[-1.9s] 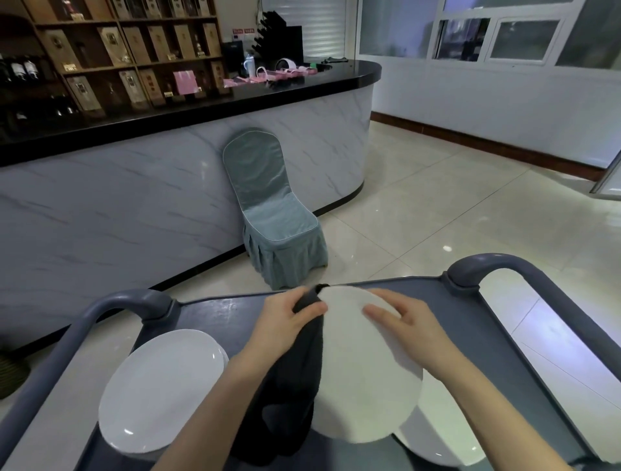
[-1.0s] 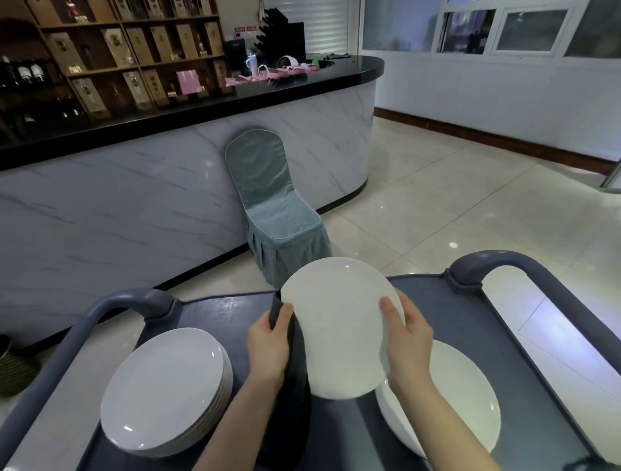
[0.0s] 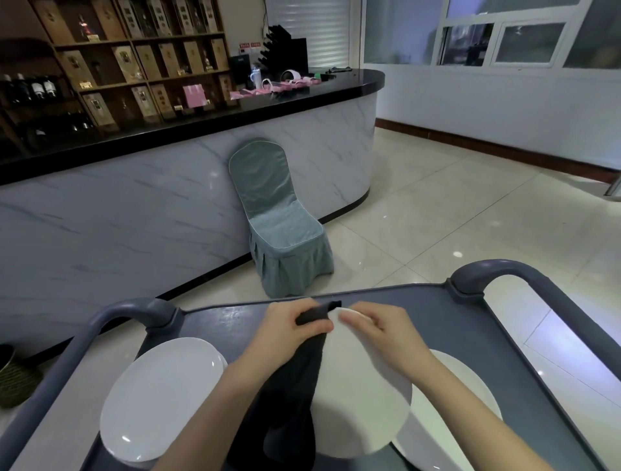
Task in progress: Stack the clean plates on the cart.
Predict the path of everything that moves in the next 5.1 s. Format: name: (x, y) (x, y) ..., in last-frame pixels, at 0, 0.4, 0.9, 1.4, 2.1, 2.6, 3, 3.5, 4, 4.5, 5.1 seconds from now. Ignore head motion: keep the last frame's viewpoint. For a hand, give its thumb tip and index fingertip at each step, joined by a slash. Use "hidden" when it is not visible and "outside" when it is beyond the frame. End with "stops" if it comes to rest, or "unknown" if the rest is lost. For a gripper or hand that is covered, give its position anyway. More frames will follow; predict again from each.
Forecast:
white round plate: (347, 383) (351, 368) (350, 364) (342, 339) (355, 365) (352, 362) (361, 374) (344, 344) (347, 357) (345, 357) (326, 332)
black cloth: (284, 398) (286, 381) (299, 377) (302, 377) (298, 386) (302, 373) (310, 386) (296, 382) (295, 387) (301, 397) (302, 395)
left hand: (331, 323)/(323, 326) (307, 321)/(315, 310) (306, 315)/(311, 318) (289, 322)/(299, 327) (297, 321)/(303, 334) (302, 313)/(311, 314) (325, 319)/(322, 327) (284, 318)/(293, 330) (290, 316)/(296, 331) (286, 329)/(294, 337) (269, 327)/(280, 331)
right hand: (339, 312)/(342, 329) (369, 303)/(373, 324) (372, 303)/(372, 322) (394, 301)/(382, 319) (374, 297)/(381, 320) (363, 298)/(377, 324) (346, 311)/(358, 334) (376, 305)/(375, 309) (368, 298)/(366, 319) (369, 299)/(374, 326) (374, 302)/(365, 326)

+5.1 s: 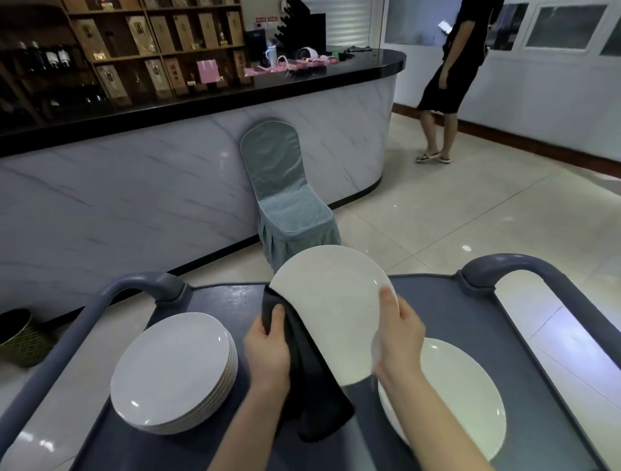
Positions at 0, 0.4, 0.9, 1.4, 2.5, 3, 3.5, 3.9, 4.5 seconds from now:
white round plate: (333, 315) (349, 365) (329, 332) (321, 316) (310, 308) (319, 312) (327, 329) (339, 338) (345, 302)
black cloth: (307, 374) (284, 375) (289, 382) (301, 382) (264, 342) (266, 345) (270, 349) (275, 359) (267, 369)
left hand: (277, 306)/(287, 310) (312, 307)/(305, 323) (273, 304)/(280, 320) (271, 322)/(281, 323) (326, 315)/(321, 272) (335, 315)/(336, 275) (328, 310)/(331, 270) (304, 318)/(299, 281) (320, 347)/(314, 306)
right hand: (384, 288)/(373, 311) (336, 303)/(356, 320) (366, 291)/(364, 304) (369, 295)/(354, 302) (334, 296)/(317, 302) (340, 293)/(321, 300) (339, 302)/(324, 309) (363, 300)/(354, 319) (387, 274)/(373, 278)

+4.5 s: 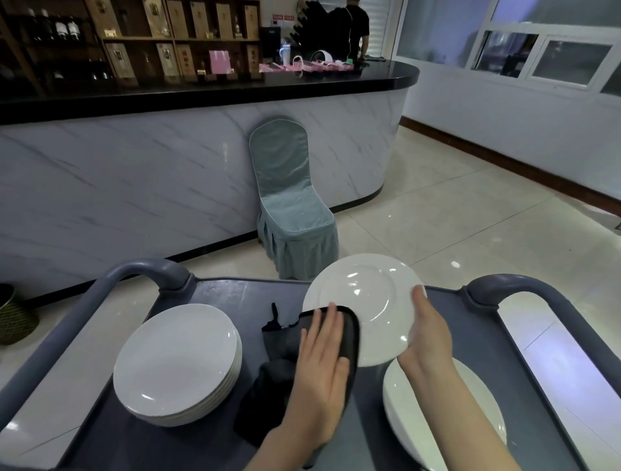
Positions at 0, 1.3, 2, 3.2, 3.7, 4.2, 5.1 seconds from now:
white round plate: (365, 309) (358, 327) (362, 331) (369, 334) (352, 320) (286, 339) (189, 359)
black cloth: (291, 369) (315, 364) (314, 381) (304, 376) (303, 392) stops
left hand: (339, 351)/(336, 310) (353, 307)/(356, 273) (337, 319)/(331, 285) (370, 364)/(369, 324) (312, 316)/(316, 310) (238, 332)/(243, 318) (121, 366)/(120, 348)
right hand: (409, 285)/(394, 288) (368, 316)/(348, 310) (391, 313)/(372, 311) (397, 323)/(377, 320) (359, 325)/(349, 330) (266, 383)/(263, 348) (227, 353)/(222, 338)

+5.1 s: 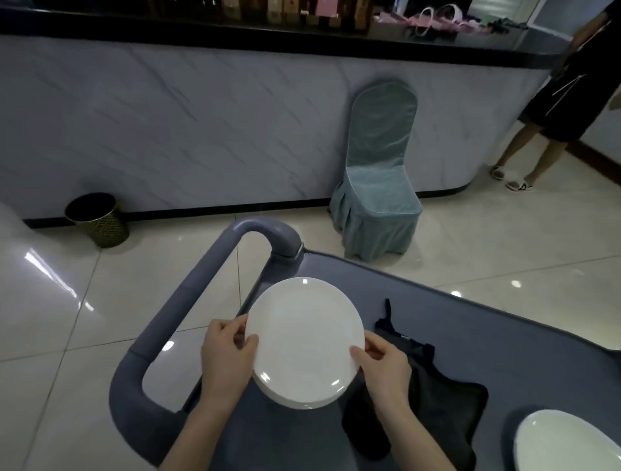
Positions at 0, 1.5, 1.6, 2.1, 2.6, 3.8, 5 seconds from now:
white round plate: (305, 340) (282, 329) stops
white round plate: (568, 449) outside outside outside (540, 463) outside (490, 379)
black cloth: (427, 398) (427, 398) (427, 398) (427, 398) (427, 398) (458, 422) (479, 426)
left hand: (252, 334)/(250, 314) (549, 464)/(536, 422) outside/(539, 434) outside/(536, 435) (492, 424)/(496, 408) (504, 399)/(531, 399) outside/(563, 446)
right hand: (353, 352)/(350, 334) outside outside outside outside outside outside/(594, 406)

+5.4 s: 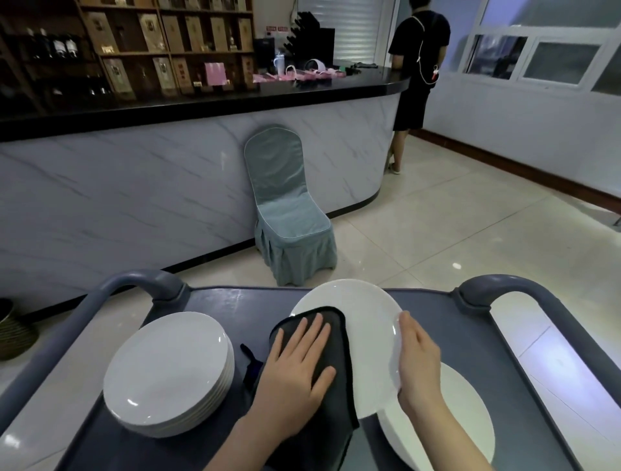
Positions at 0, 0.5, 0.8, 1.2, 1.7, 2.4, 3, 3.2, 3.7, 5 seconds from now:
white round plate: (345, 348) (339, 359) (340, 348) (331, 376) (350, 385) (354, 363) (341, 336) (334, 343) (347, 358) (331, 345)
black cloth: (306, 388) (300, 389) (301, 393) (288, 392) (291, 401) (278, 402) (294, 394) (282, 387) (293, 398) (284, 388)
left hand: (330, 367)/(327, 324) (327, 339)/(323, 302) (348, 420)/(356, 374) (322, 320)/(320, 286) (323, 324)/(314, 328) (297, 330)/(306, 318) (283, 321)/(292, 324) (278, 316)/(284, 321) (292, 331)/(298, 336) (279, 314)/(285, 320)
right hand: (401, 316)/(391, 331) (390, 323)/(371, 341) (400, 324)/(380, 332) (365, 334)/(353, 335) (360, 320)/(352, 333) (388, 306)/(377, 323) (394, 309)/(383, 331) (381, 317)/(379, 319) (390, 305)/(388, 332) (374, 317)/(372, 325)

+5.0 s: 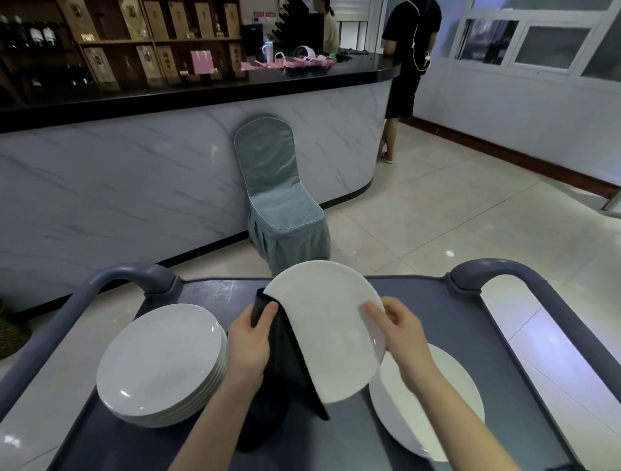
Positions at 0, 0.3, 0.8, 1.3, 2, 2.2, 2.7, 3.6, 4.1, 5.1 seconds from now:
white round plate: (324, 330) (343, 358) (345, 351) (341, 354) (343, 368) (330, 325) (335, 358) (317, 313) (312, 322) (322, 338)
black cloth: (278, 374) (278, 369) (282, 371) (277, 369) (274, 375) (283, 368) (266, 374) (299, 386) (259, 371) (273, 354)
left hand: (271, 302)/(277, 307) (315, 306)/(309, 315) (305, 304)/(305, 310) (306, 303)/(305, 308) (319, 312)/(307, 321) (271, 300)/(279, 304) (295, 303)/(291, 317) (271, 320)/(274, 316) (255, 304)/(264, 305) (335, 327)/(332, 286)
right hand: (365, 302)/(364, 309) (340, 299)/(350, 319) (348, 293)/(362, 316) (348, 297)/(357, 318) (333, 307)/(346, 325) (372, 289)/(369, 313) (338, 294)/(354, 319) (368, 307)/(351, 308) (337, 361)/(302, 351) (341, 305)/(320, 310)

